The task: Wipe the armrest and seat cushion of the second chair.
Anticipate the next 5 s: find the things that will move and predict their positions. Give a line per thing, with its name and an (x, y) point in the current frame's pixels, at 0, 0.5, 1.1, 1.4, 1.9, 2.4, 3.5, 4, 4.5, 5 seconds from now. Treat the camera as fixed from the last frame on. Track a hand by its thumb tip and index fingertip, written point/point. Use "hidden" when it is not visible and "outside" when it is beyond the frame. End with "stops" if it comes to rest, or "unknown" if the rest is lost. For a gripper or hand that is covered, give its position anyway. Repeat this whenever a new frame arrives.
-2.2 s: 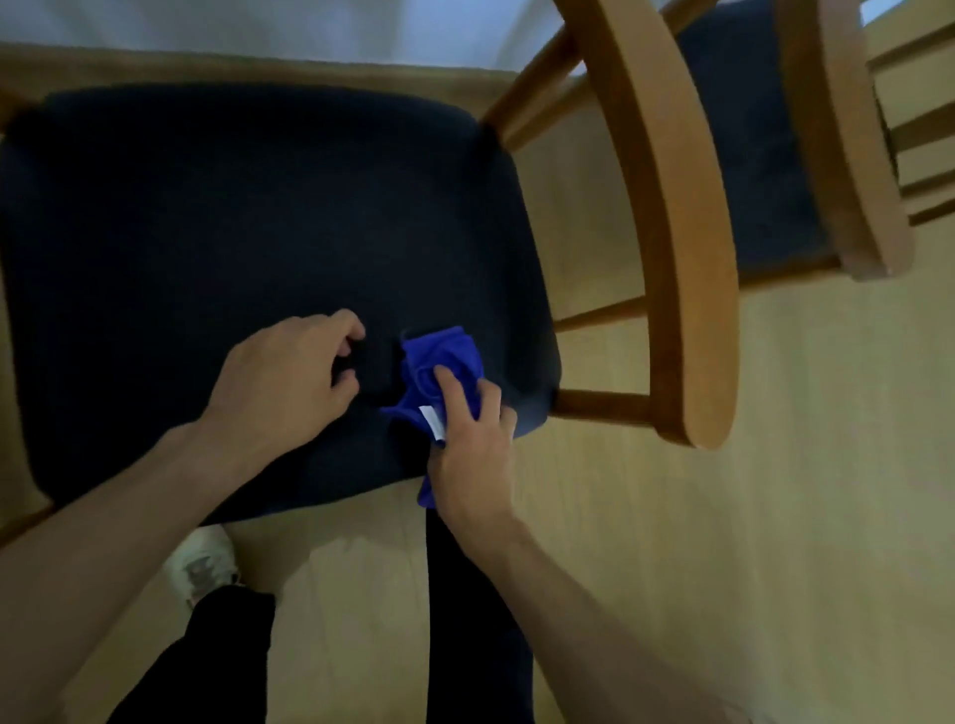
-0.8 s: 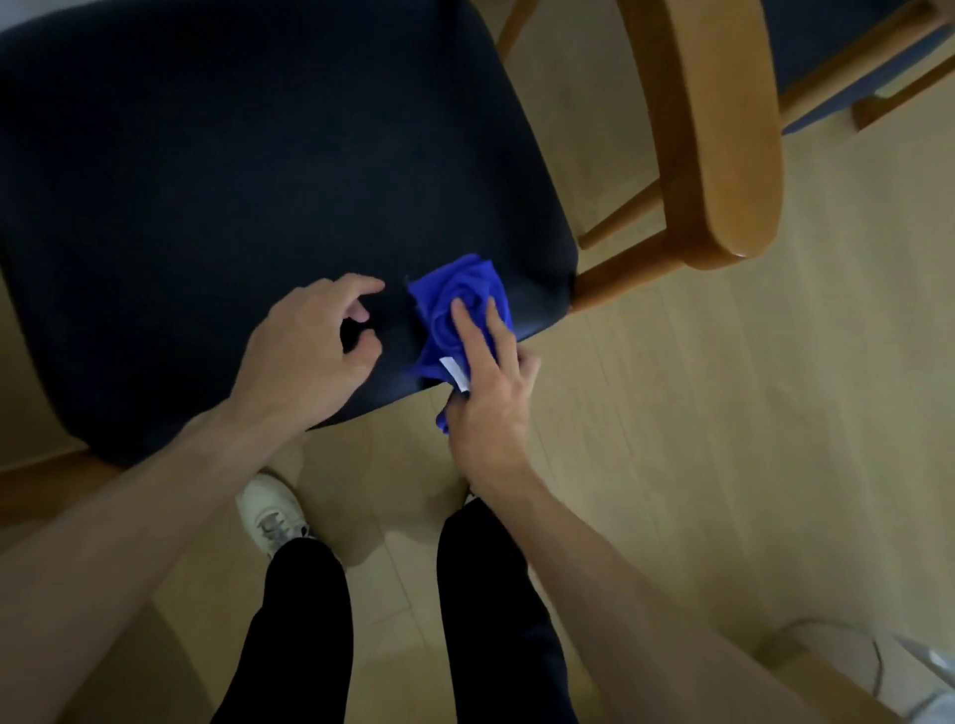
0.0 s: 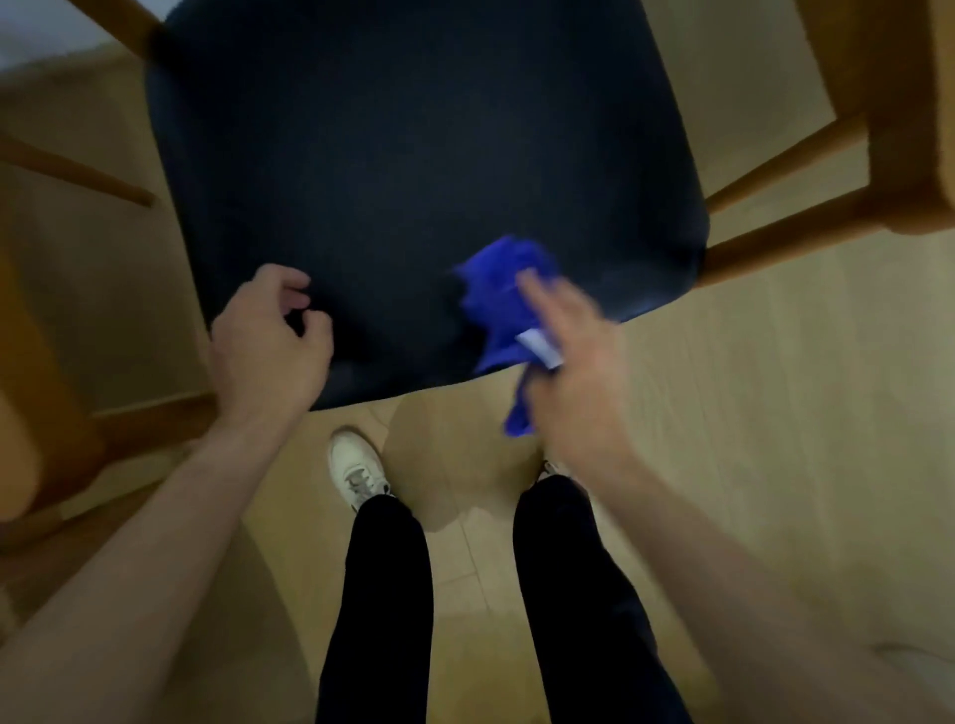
blue cleaning cloth: (510, 311) (325, 361) (291, 341) (397, 192) outside outside (329, 49) (295, 190) (491, 133) (632, 161)
left hand: (315, 310)/(308, 281) (276, 446)/(278, 418) (297, 434)/(298, 403) (314, 356)/(318, 317) outside (188, 81)/(181, 47) (235, 198)/(218, 164) (226, 269)/(209, 246) (260, 261)/(255, 233) (297, 308)/(296, 284)
right hand: (544, 369)/(535, 277) (361, 424)/(322, 345) (322, 365)/(240, 341) (441, 210)/(362, 146) outside outside (336, 84)/(319, 5) (342, 196)/(268, 174) (479, 162)/(487, 89) (642, 188)/(641, 111)

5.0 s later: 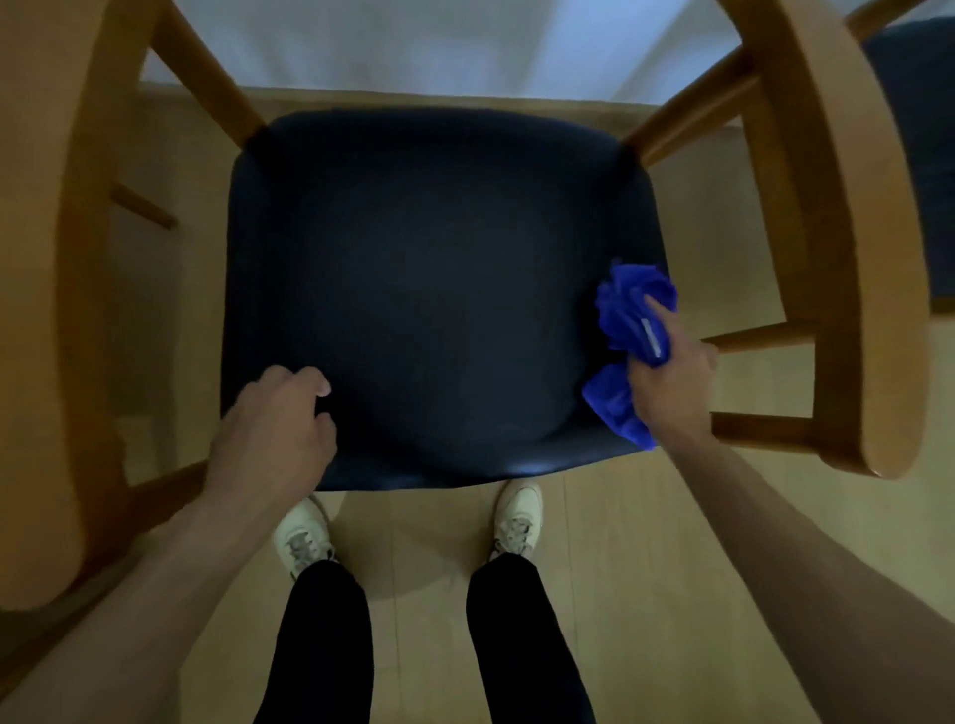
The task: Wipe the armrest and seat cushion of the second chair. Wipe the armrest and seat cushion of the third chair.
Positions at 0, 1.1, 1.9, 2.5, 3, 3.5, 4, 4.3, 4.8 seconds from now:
blue cleaning cloth: (631, 336) (275, 439) (351, 463) (566, 397) outside outside (236, 226) outside hidden
wooden armchair with dark seat cushion: (445, 291) (445, 291) (445, 291) (445, 291) (445, 291) (466, 271) (662, 213) (760, 112) (760, 112)
left hand: (321, 405)/(325, 380) (261, 534)/(274, 507) (283, 541)/(296, 497) (331, 529)/(351, 471) (57, 511)/outside (162, 489)/(43, 359) (451, 346)/(395, 248) outside unknown
right hand: (636, 360)/(645, 301) (307, 482)/(284, 413) (381, 521)/(365, 443) (568, 414)/(583, 356) outside outside (187, 197)/(219, 168) outside unknown

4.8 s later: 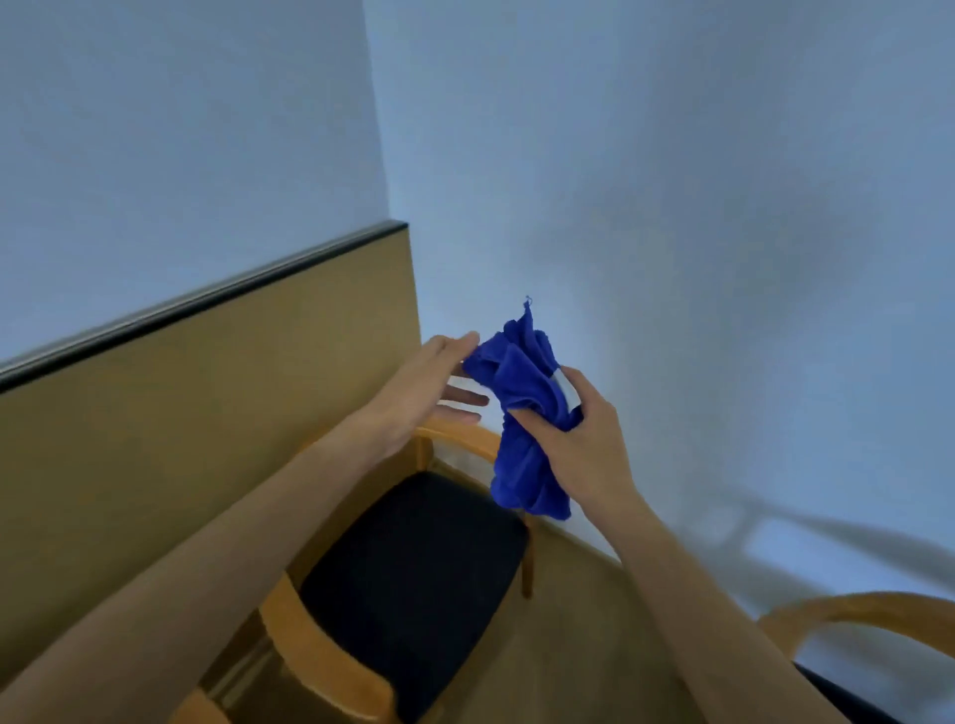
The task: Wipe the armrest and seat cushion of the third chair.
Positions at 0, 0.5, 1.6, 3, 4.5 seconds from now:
blue cleaning cloth: (525, 411) (329, 360) (209, 523) (341, 503) (263, 558)
left hand: (481, 339)/(484, 357) (314, 311)/(319, 301) (184, 478)/(186, 481) (282, 535)/(272, 520) (140, 583)/(143, 566)
right hand: (513, 404)/(536, 368) (329, 339)/(329, 327) (224, 471)/(226, 454) (345, 464)/(350, 460) (273, 473)/(263, 476)

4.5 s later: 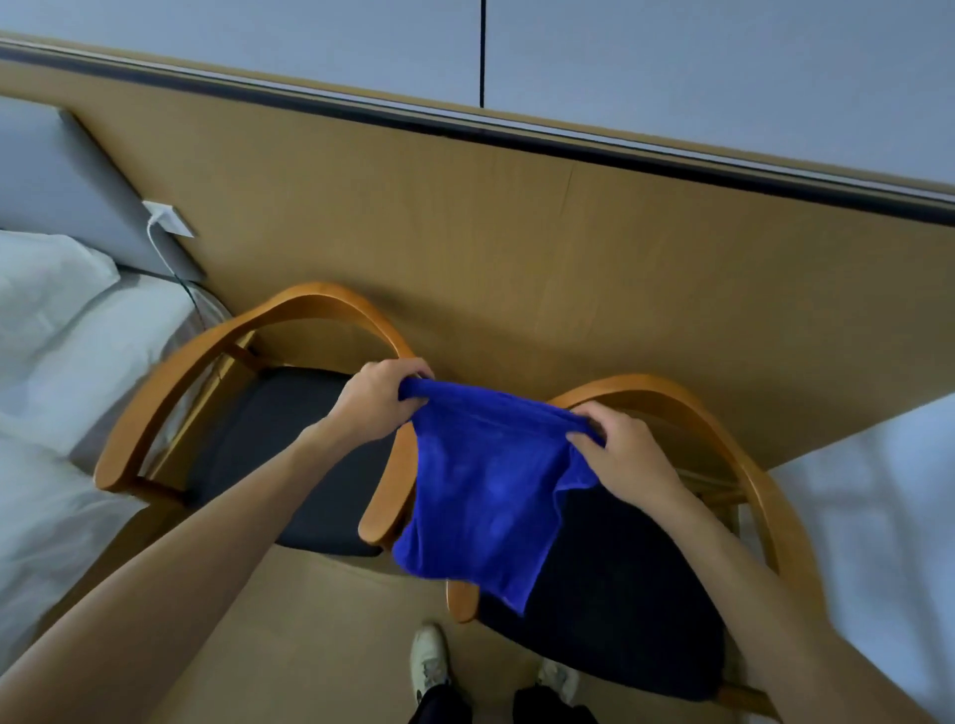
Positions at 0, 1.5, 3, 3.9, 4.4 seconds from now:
blue cleaning cloth: (485, 485) (470, 542) (495, 440) (499, 443) (483, 475)
left hand: (423, 399)/(434, 390) (437, 523)/(447, 513) (450, 482)/(454, 470) (456, 462)/(460, 460) (441, 449)/(453, 449)
right hand: (568, 431)/(560, 420) (460, 555)/(496, 519) (497, 442)/(502, 431) (485, 457)/(492, 436) (452, 510)/(462, 489)

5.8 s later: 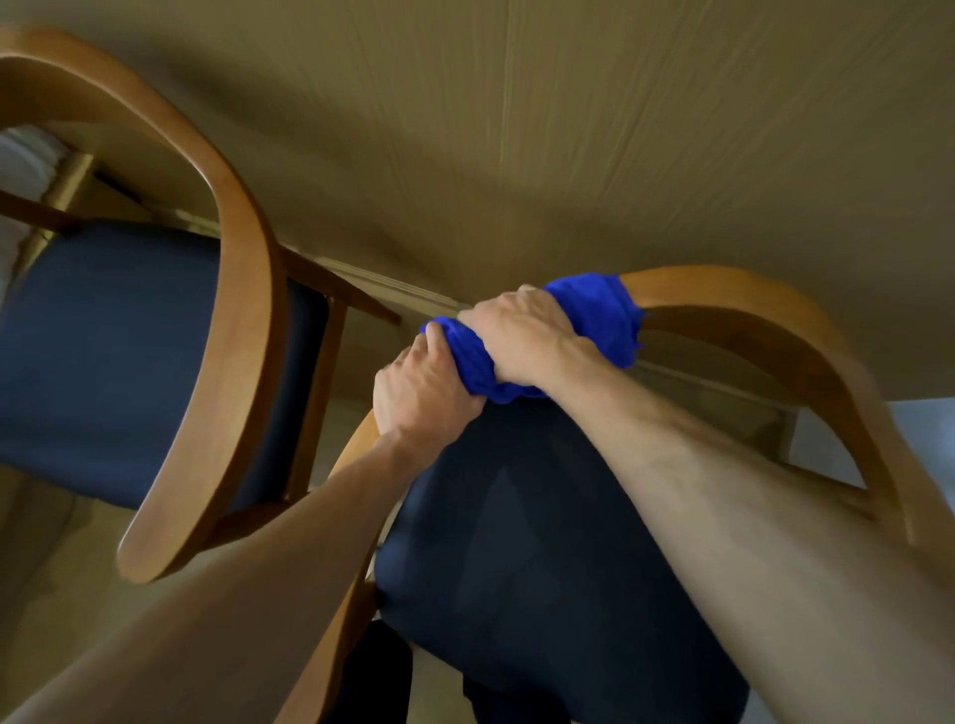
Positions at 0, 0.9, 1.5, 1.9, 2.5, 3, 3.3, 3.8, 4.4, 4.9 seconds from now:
blue cleaning cloth: (537, 336) (592, 311) (607, 312) (544, 328) (749, 328) (888, 513) (921, 573) (813, 364) (569, 318) (599, 307)
left hand: (484, 376)/(443, 342) (488, 375)/(450, 350) (484, 375)/(449, 347) (483, 379)/(452, 351) (659, 362)/(657, 279) (858, 455)/(909, 423) (881, 506)/(941, 481) (734, 332)/(793, 279) (481, 376)/(466, 325) (524, 368)/(512, 305)
right hand: (483, 346)/(466, 331) (562, 331)/(557, 293) (560, 327)/(548, 295) (497, 350)/(485, 327) (686, 337)/(744, 289) (860, 468)/(908, 470) (874, 510)/(940, 520) (774, 339)/(802, 321) (504, 330)/(488, 313) (554, 328)/(540, 286)

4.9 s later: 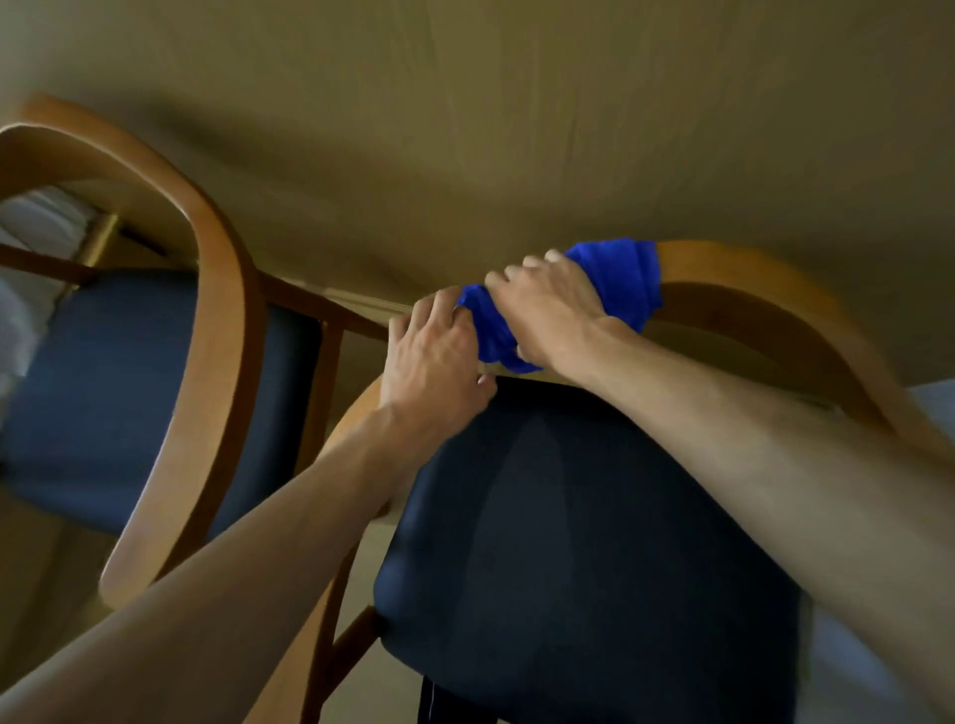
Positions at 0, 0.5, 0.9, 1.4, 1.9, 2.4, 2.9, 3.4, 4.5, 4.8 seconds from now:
blue cleaning cloth: (564, 299) (824, 358) outside outside outside (948, 508) outside outside (888, 439) (946, 511)
left hand: (489, 367)/(473, 304) (799, 315)/(834, 279) (954, 493)/outside outside outside (880, 468)/outside (931, 534)/outside outside (873, 404)/(937, 354) (906, 469)/outside
right hand: (520, 325)/(502, 284) (772, 364)/(821, 310) (924, 593)/outside outside outside (873, 511)/outside (893, 527)/outside outside (843, 421)/(912, 388) (884, 506)/outside

